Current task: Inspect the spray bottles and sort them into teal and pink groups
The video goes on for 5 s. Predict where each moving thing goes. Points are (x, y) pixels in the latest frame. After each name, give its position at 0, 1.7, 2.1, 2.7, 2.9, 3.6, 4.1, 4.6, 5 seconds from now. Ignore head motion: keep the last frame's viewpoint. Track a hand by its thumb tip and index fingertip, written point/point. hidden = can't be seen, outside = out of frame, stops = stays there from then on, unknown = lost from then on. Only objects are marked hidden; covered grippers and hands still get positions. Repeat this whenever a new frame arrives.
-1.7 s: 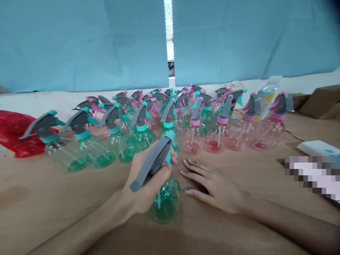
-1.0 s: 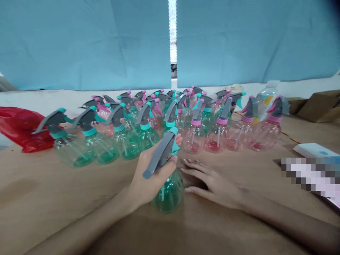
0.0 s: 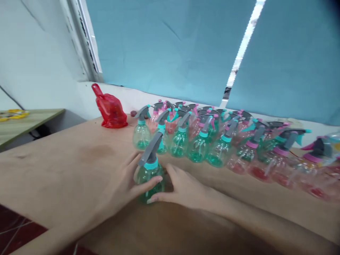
teal spray bottle with grey trigger head: (151, 172) (121, 131) (122, 124) stops
teal spray bottle with grey trigger head: (141, 130) (140, 134) (136, 142) (201, 178) (223, 178) (234, 172) (232, 172) (228, 170) (221, 164)
left hand: (159, 176)/(156, 160) (125, 125)/(126, 121) (117, 127)/(108, 119) (216, 176)/(206, 145) (245, 167)/(235, 146) (245, 161)/(242, 148) (246, 161)/(241, 148) (235, 162)/(242, 149) (228, 157)/(236, 145)
right hand: (152, 202)/(156, 168) (134, 135)/(138, 133) (130, 145)/(139, 134) (195, 197)/(198, 179) (214, 204)/(210, 177) (228, 189)/(219, 176) stops

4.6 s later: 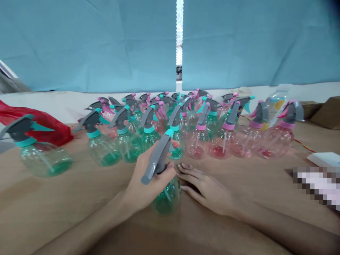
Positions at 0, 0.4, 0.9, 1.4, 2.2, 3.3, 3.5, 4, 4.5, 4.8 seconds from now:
teal spray bottle with grey trigger head: (163, 178) (157, 172) (153, 173) stops
left hand: (172, 165)/(178, 146) (164, 160)/(172, 143) (160, 164)/(168, 158) (162, 160)/(170, 139) (162, 163)/(168, 142) (163, 162)/(170, 142) stops

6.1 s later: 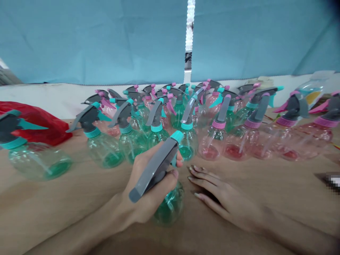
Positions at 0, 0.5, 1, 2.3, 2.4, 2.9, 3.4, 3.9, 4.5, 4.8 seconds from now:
left hand: (179, 173)/(181, 165) (175, 163)/(182, 144) (178, 166)/(187, 147) (179, 165)/(184, 163) (180, 164)/(186, 157) (179, 164)/(183, 146) (180, 169)/(184, 166) (177, 168)/(184, 151) (179, 170)/(185, 144) (180, 169)/(179, 137)

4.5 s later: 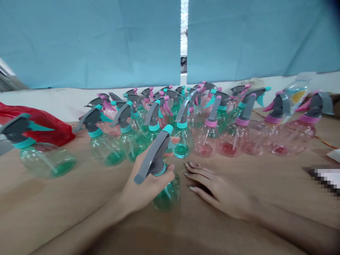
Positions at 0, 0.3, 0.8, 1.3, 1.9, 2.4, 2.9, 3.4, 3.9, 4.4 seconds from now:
left hand: (173, 164)/(179, 141) (175, 163)/(173, 134) (181, 171)/(177, 134) (183, 174)/(178, 137) (175, 170)/(178, 141) (174, 171)/(177, 142) (174, 169)/(178, 144) (171, 168)/(173, 156) (176, 166)/(174, 137) unknown

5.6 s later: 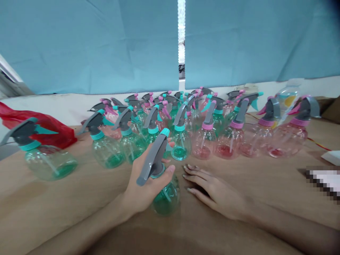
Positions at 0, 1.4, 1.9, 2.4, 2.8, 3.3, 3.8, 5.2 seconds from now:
teal spray bottle with grey trigger head: (161, 177) hidden (153, 186) (49, 216) (21, 221) (16, 225) (58, 175) (75, 155)
teal spray bottle with grey trigger head: (104, 142) (104, 142) (104, 142) (104, 142) (104, 142) (104, 150) (100, 161) (110, 176)
right hand: (192, 192)/(182, 179) (192, 192)/(183, 178) (191, 191)/(182, 179) (152, 184)/(150, 177) (100, 166)/(108, 143) (86, 160)/(112, 135) (81, 176)/(108, 142) (94, 196)/(116, 167)

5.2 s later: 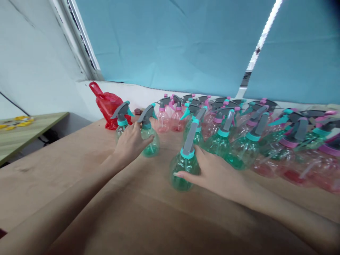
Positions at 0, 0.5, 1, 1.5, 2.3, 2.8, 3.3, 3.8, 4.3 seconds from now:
teal spray bottle with grey trigger head: (186, 159) (195, 163) (203, 175) (228, 178) (268, 175) (272, 176) (263, 175) (260, 173) (262, 175)
left hand: (153, 135)/(144, 126) (156, 150)/(148, 132) (217, 177)/(202, 138) (241, 167)/(246, 154) (275, 164)/(284, 152) (279, 161)/(284, 160) (273, 159)/(270, 155) (273, 158)/(267, 149) (273, 157)/(270, 151)
right hand: (179, 172)/(186, 153) (188, 177)/(196, 159) (192, 198)/(196, 167) (221, 218)/(214, 176) (267, 207)/(249, 175) (268, 207)/(250, 175) (268, 205)/(250, 176) (270, 202)/(251, 176) (267, 201)/(249, 177)

